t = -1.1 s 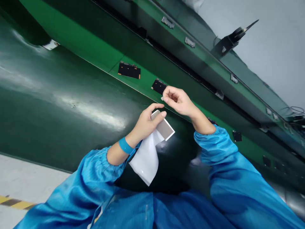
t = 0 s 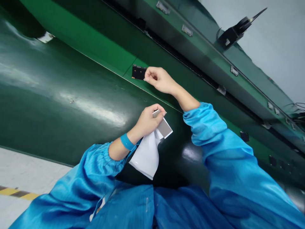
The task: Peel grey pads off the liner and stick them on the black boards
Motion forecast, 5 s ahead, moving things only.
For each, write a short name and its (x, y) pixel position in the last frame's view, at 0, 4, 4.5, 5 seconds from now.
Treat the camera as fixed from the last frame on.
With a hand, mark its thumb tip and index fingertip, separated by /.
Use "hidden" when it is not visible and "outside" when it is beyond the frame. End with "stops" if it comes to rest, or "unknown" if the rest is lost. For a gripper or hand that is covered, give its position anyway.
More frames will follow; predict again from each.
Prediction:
white liner strip with grey pads at one end: (149, 148) hidden (150, 139) (155, 205)

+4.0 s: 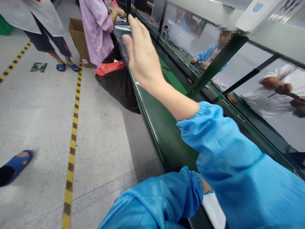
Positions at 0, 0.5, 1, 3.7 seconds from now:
white liner strip with grey pads at one end: hidden (220, 191) outside outside

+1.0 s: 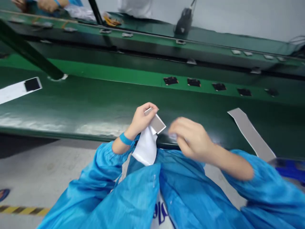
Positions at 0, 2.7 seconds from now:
white liner strip with grey pads at one end: (148, 140) (165, 114)
left hand: (157, 109)/(155, 111) (175, 97)/(172, 91)

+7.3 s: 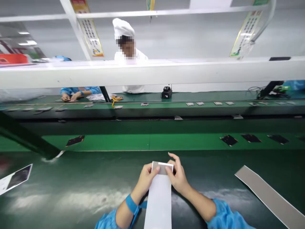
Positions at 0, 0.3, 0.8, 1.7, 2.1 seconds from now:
white liner strip with grey pads at one end: (160, 197) (158, 195) (158, 202) (138, 203) (140, 215)
left hand: (162, 167)/(162, 172) (161, 169)/(163, 164) (163, 169)/(163, 165) (144, 169)/(148, 165) (149, 174)/(150, 173)
right hand: (166, 166)/(168, 155) (166, 166)/(168, 155) (166, 166)/(168, 155) (142, 148)/(145, 144) (95, 142)/(104, 140)

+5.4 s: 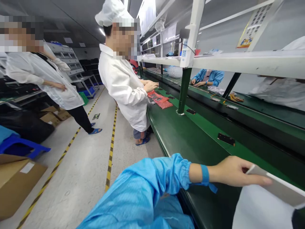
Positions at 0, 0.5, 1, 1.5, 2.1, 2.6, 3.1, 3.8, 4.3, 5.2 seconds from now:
white liner strip with grey pads at one end: hidden outside (286, 218) outside (245, 216) (242, 211) (240, 213) (239, 213) (237, 213) (208, 190)

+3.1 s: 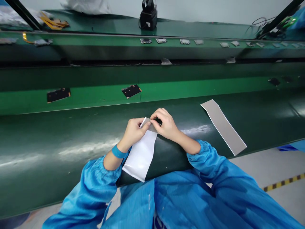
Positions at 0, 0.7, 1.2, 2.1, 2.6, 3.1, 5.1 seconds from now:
white liner strip with grey pads at one end: (142, 151) (142, 152) (142, 153) (124, 162) (125, 163) (126, 162) hidden
left hand: (151, 123)/(149, 128) (152, 124)/(150, 130) (152, 124)/(149, 130) (134, 131)/(130, 136) stops
right hand: (152, 119)/(153, 123) (152, 121)/(151, 118) (152, 120)/(153, 116) (83, 96)/(75, 92) (92, 99)/(84, 94) (98, 98)/(93, 94) (42, 105)/(40, 108)

